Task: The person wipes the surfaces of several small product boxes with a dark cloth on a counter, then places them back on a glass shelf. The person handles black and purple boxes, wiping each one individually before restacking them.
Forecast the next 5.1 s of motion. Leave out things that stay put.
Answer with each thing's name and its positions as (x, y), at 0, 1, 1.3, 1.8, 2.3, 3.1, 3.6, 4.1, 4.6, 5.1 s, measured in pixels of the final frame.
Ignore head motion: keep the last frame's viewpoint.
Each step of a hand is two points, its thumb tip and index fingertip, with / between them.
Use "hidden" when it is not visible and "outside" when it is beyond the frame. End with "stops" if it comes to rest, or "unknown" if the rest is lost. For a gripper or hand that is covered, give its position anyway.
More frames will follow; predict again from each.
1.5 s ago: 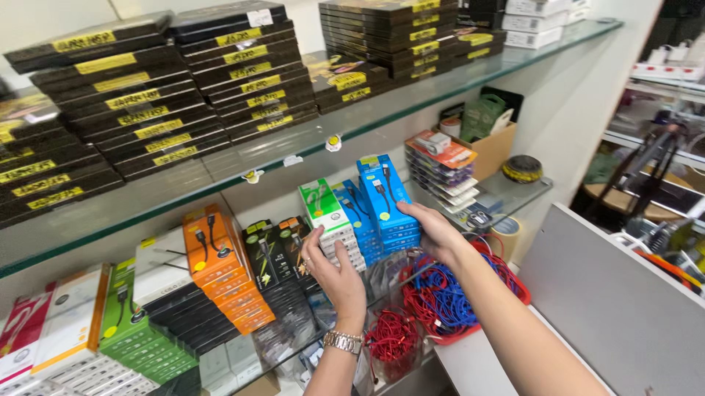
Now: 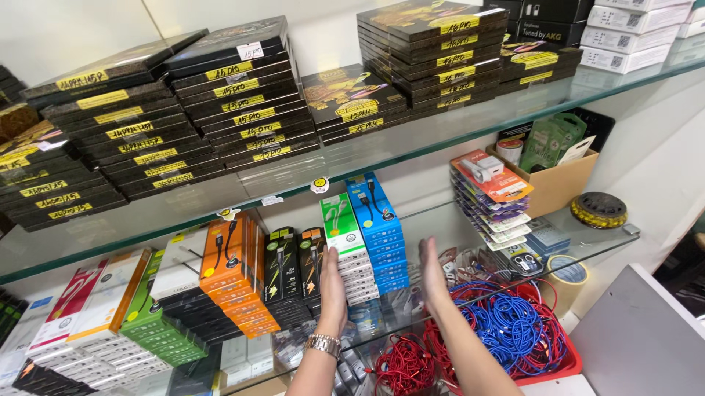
left hand: (331, 250)/(329, 245) (432, 315)/(436, 312) (475, 371)/(480, 372) outside outside unknown
right hand: (429, 242)/(420, 242) (480, 279)/(454, 272) (536, 355)/(501, 337) outside outside unknown

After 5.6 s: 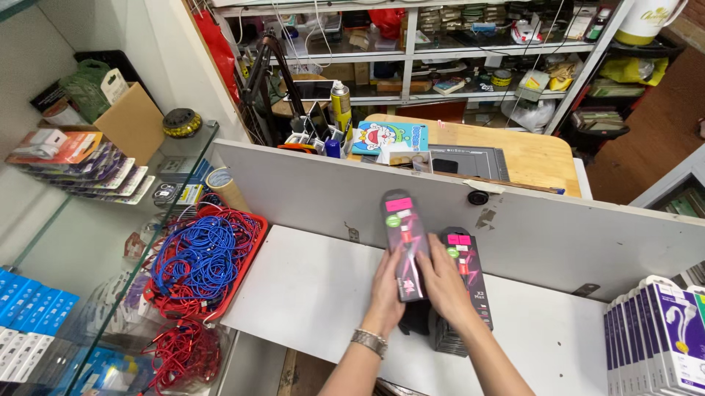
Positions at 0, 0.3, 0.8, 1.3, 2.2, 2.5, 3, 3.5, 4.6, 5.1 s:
dark grey cloth: (415, 318) (408, 290) (340, 286) (327, 292) (350, 257) (388, 263) (390, 288) (408, 302) (395, 260) (365, 243)
black and pink cable box: (405, 246) (324, 265) (308, 279) (315, 246) (345, 253) (353, 281) (345, 257) (344, 312) stops
black and pink cable box: (467, 275) (467, 275) (467, 275) (467, 275) (467, 275) (467, 275) (467, 275) (467, 275) (356, 233) (332, 248)
left hand: (395, 247)/(405, 235) (309, 264)/(341, 259) (304, 273)/(326, 281) (309, 248)/(336, 250) (326, 251)/(356, 254) (359, 295)/(363, 276) (351, 270)/(352, 255) (401, 262)/(397, 255) (368, 259)/(367, 232) (357, 266)/(360, 240)
right hand: (425, 258)/(435, 238) (383, 283)/(402, 261) (335, 254)/(341, 245) (319, 276)/(318, 256) (351, 276)/(346, 242) (384, 241)/(385, 218) (409, 269)/(407, 257) (428, 281)/(439, 259) (377, 256)/(388, 228) (365, 233)/(379, 209)

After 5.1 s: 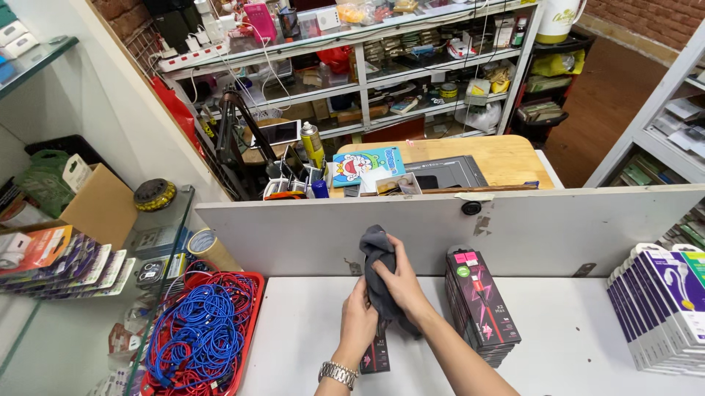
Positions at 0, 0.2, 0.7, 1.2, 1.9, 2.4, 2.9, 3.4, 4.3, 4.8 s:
dark grey cloth: (381, 275) (380, 285) (430, 334) (458, 312) (457, 309) (404, 328) (415, 307) (393, 316) (422, 335) (470, 333)
black and pink cable box: (374, 291) (369, 299) (367, 313) (382, 316) (382, 316) (382, 316) (382, 316) (382, 316) hidden hidden
black and pink cable box: (483, 299) (483, 299) (483, 299) (483, 299) (449, 274) (404, 277) (396, 280) (355, 284) (370, 314) (390, 316)
black and pink cable box: hidden hidden hidden hidden hidden (481, 299) (481, 299) (481, 299) (481, 299) (469, 276)
left hand: (377, 299)/(373, 273) (375, 302)/(374, 279) (362, 310)/(354, 293) (450, 276)/(443, 275) (428, 296)/(423, 271) (386, 272)/(381, 258) (383, 290)/(381, 272) (344, 270)/(350, 260) (360, 303)/(344, 290) (474, 288)/(449, 281)
right hand: (378, 265)/(385, 238) (384, 258)/(386, 239) (427, 303)/(435, 289) (473, 292)/(485, 280) (468, 283)/(486, 264) (403, 315)/(412, 288) (418, 277)/(426, 249) (386, 284)/(381, 278) (427, 303)/(423, 302) (486, 307)/(478, 305)

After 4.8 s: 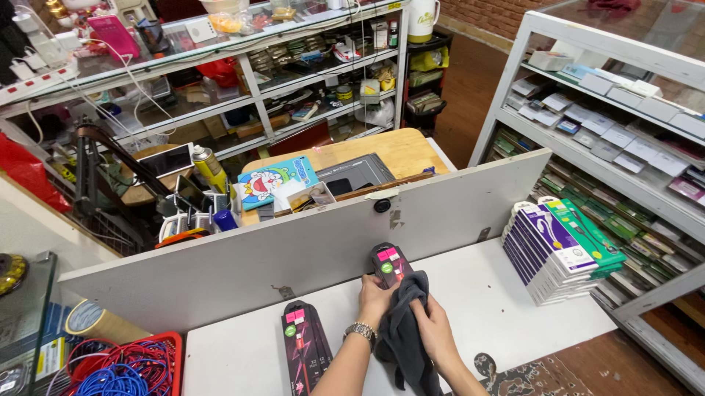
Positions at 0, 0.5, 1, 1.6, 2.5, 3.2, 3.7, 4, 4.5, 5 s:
dark grey cloth: (405, 330) (399, 320) (343, 320) (329, 304) (365, 342) (398, 346) (376, 301) (342, 307) (339, 324) (349, 310)
black and pink cable box: (393, 275) (361, 284) (302, 310) (320, 338) (299, 352) (318, 372) stops
black and pink cable box: hidden (405, 295) (405, 295) (405, 295) (405, 295) (405, 295) (356, 282) (316, 295) (307, 311) (339, 317)
left hand: (401, 283)/(378, 282) (365, 293)/(354, 276) (296, 298)/(303, 284) (329, 319)/(321, 305) (291, 313)/(267, 305) (400, 288)/(381, 290) (361, 301)/(344, 275) (307, 298)/(301, 284) (290, 310)/(301, 296) (343, 315)/(336, 306)
right hand: (414, 301)/(407, 300) (405, 280)/(408, 274) (324, 333)/(323, 295) (324, 300)/(328, 282) (365, 305)/(368, 298) (408, 313)/(408, 310) (373, 285)/(380, 263) (322, 319)/(322, 284) (342, 348)/(339, 317) (340, 301)/(348, 278)

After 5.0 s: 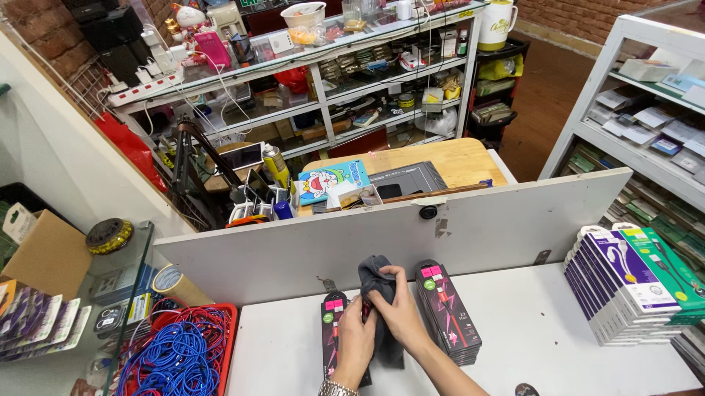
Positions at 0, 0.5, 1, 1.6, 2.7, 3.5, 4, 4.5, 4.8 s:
dark grey cloth: (381, 303) (400, 322) (403, 332) (443, 341) (356, 302) (399, 327) (425, 337) (439, 334) (442, 338)
black and pink cable box: (369, 306) (335, 316) (348, 335) (331, 327) (331, 327) hidden hidden hidden hidden
black and pink cable box: (446, 306) (446, 306) (446, 306) (435, 291) (347, 310) (328, 332) stops
black and pink cable box: hidden hidden hidden hidden (434, 299) (434, 299) (434, 299) (444, 280) (445, 284)
left hand: (375, 307)/(370, 298) (322, 298)/(309, 289) (345, 293)/(331, 281) (439, 301)/(419, 291) (356, 305)/(354, 300) (321, 295)/(308, 286) (400, 289)/(396, 282) (432, 296)/(421, 292) (444, 296)/(439, 294)
right hand: (373, 292)/(383, 272) (393, 285)/(401, 275) (396, 306)/(406, 295) (459, 311)/(479, 301) (353, 312)/(354, 289) (404, 288)/(406, 292) (445, 304)/(449, 302) (457, 307)/(474, 297) (454, 307)/(470, 306)

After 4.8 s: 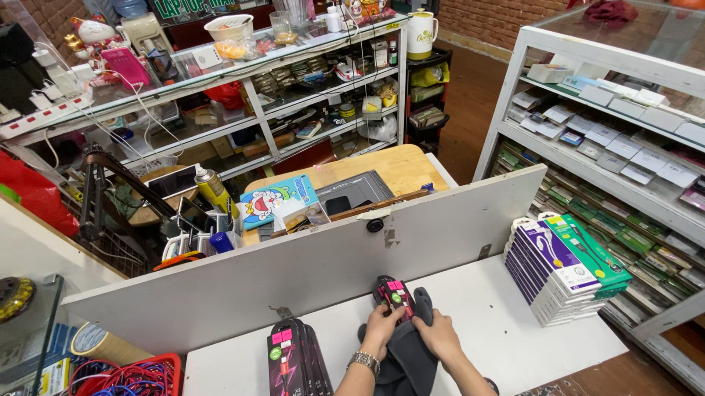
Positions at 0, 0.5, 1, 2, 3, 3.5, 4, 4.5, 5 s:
dark grey cloth: (405, 350) (363, 311) (328, 298) (352, 338) (350, 334) (351, 324) (382, 318) (457, 298) (435, 261)
black and pink cable box: (399, 305) (335, 305) (299, 331) (262, 318) (289, 377) (296, 371) (286, 369) stops
black and pink cable box: hidden (398, 324) (398, 324) (398, 324) (398, 324) (398, 324) (398, 324) (397, 306) (430, 299)
left hand: (402, 307)/(397, 305) (338, 296)/(348, 292) (321, 310)/(316, 296) (265, 293)/(264, 288) (285, 345)/(263, 334) (287, 337)/(268, 329) (375, 286)/(371, 285) (400, 324)/(379, 310) (420, 291)/(424, 293)
right hand: (413, 317)/(428, 312) (358, 327)/(368, 295) (340, 306)/(340, 286) (348, 304)/(348, 298) (340, 292)/(342, 287) (347, 281)/(348, 279) (381, 304)/(387, 284) (478, 269)/(471, 278) (427, 281)/(435, 262)

